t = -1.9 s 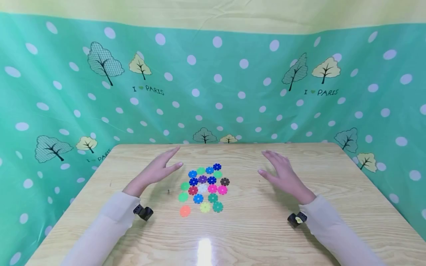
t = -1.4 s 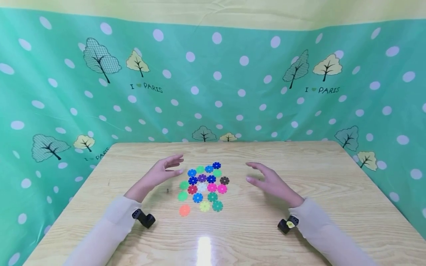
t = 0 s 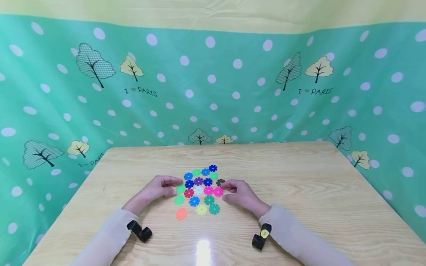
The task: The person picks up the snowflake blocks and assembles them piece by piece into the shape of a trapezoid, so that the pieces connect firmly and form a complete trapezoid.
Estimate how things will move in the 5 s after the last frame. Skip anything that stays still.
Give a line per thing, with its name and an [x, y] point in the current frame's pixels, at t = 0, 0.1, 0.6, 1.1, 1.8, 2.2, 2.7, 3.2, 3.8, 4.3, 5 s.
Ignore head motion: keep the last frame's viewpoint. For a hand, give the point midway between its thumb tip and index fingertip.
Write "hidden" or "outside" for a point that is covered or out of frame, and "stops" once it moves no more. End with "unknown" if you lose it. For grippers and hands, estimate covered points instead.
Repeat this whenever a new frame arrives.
pink snowflake block: [218, 192] [218, 192] [218, 192] [218, 193] [223, 191] [222, 189] [234, 181] [240, 172] [233, 171] [227, 171] [227, 170]
light green snowflake block: [180, 189] [180, 189] [181, 189] [181, 189] [180, 190] [178, 188] [178, 186] [188, 174] [210, 172] [215, 170] [218, 170]
left hand: [176, 188] [175, 189] [176, 189] [177, 189] [177, 190] [176, 190] [176, 187] [187, 175] [209, 173] [214, 171] [218, 170]
right hand: [220, 193] [218, 193] [216, 193] [215, 194] [219, 192] [220, 190] [233, 182] [239, 173] [233, 171] [227, 171] [226, 171]

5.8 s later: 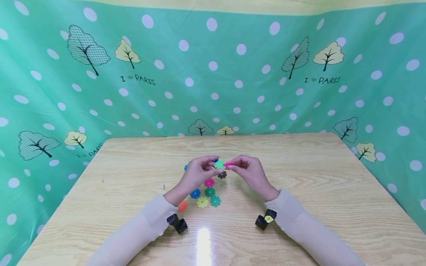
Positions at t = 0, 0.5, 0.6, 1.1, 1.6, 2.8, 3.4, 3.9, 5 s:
pink snowflake block: [228, 166] [234, 166] [235, 166] [237, 168] [237, 167] [232, 164] [232, 163] [231, 163] [235, 164]
light green snowflake block: [220, 165] [226, 166] [227, 166] [229, 166] [229, 166] stops
light green snowflake block: [180, 193] [180, 193] [180, 193] [180, 193] [180, 193] [196, 166] [213, 161] [216, 162] [219, 163]
left hand: [218, 165] [196, 173] [191, 178] [177, 191] [176, 194] [193, 169] [209, 162] [211, 162] [217, 164]
right hand: [226, 166] [233, 168] [234, 168] [235, 169] [235, 168] [230, 164] stops

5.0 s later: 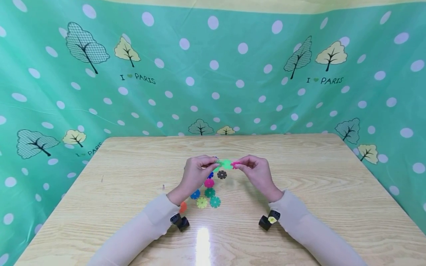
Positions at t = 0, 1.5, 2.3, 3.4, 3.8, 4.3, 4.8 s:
pink snowflake block: [236, 165] [245, 166] stops
light green snowflake block: [219, 164] [227, 166] [228, 169] [230, 166] stops
light blue snowflake block: [188, 168] [188, 168] hidden [184, 166] [194, 162] [216, 164] [220, 164]
left hand: [218, 164] [222, 166] [195, 166] [183, 167] [192, 161] [215, 162] [219, 162]

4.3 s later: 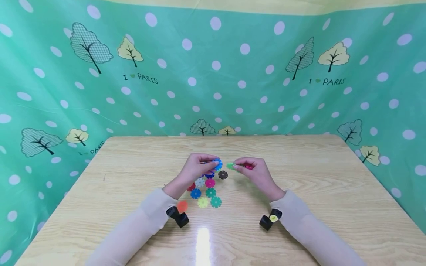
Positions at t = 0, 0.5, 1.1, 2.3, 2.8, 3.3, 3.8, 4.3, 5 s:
light blue snowflake block: [217, 164] [222, 164] [224, 165] stops
orange snowflake block: [182, 206] [182, 206] [182, 206] [182, 206] [182, 206] [182, 206] [179, 204] [181, 200] [211, 163]
left hand: [216, 162] [220, 162] [222, 162] [195, 183] [181, 207] [181, 209] [180, 208] [180, 203] [209, 163]

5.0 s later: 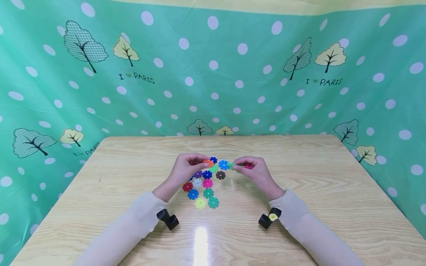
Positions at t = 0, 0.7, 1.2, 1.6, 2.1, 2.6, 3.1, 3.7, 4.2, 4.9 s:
pink snowflake block: [248, 167] [249, 166] [250, 166] [250, 165] [250, 165] [250, 166] [251, 165] [251, 165] [251, 185] [252, 190]
light green snowflake block: [231, 166] [232, 165] [232, 165] [233, 165] [233, 165] [232, 165] [233, 165] [235, 165] [240, 177] [241, 181]
light blue snowflake block: [224, 166] [224, 165] [225, 164] [225, 164] [225, 164] [226, 164] [227, 164] [229, 164] [233, 173] [235, 175]
orange snowflake block: [208, 163] [215, 162] [215, 161] [215, 161] [216, 161] [217, 161] [219, 160] [221, 161] [227, 168] [229, 170]
left hand: [206, 163] [212, 161] [212, 161] [212, 160] [212, 160] [214, 160] [217, 160] [217, 159] [222, 166] [214, 167]

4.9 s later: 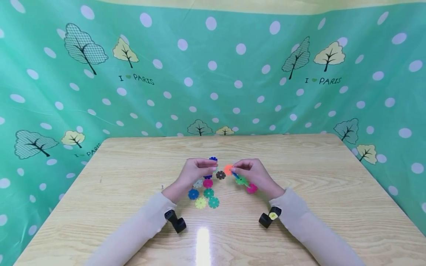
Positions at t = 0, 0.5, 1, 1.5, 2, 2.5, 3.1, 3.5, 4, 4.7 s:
pink snowflake block: [252, 189] [250, 191] [250, 192] [250, 193] [251, 193] [249, 194] [250, 196] [251, 198] [248, 200] [248, 203]
light green snowflake block: [246, 185] [245, 187] [245, 187] [245, 188] [247, 187] [245, 188] [246, 189] [247, 191] [244, 194] [244, 196]
light green snowflake block: [241, 180] [240, 181] [240, 181] [241, 181] [241, 181] [240, 182] [241, 182] [241, 185] [240, 186] [240, 189]
dark blue snowflake block: hidden [188, 177] [188, 177] [188, 177] [183, 175] [185, 173] [205, 168] [215, 170] [222, 171] [224, 171]
left hand: [214, 167] [187, 169] [184, 172] [185, 176] [183, 177] [182, 173] [202, 168] [213, 170] [219, 171] [222, 171]

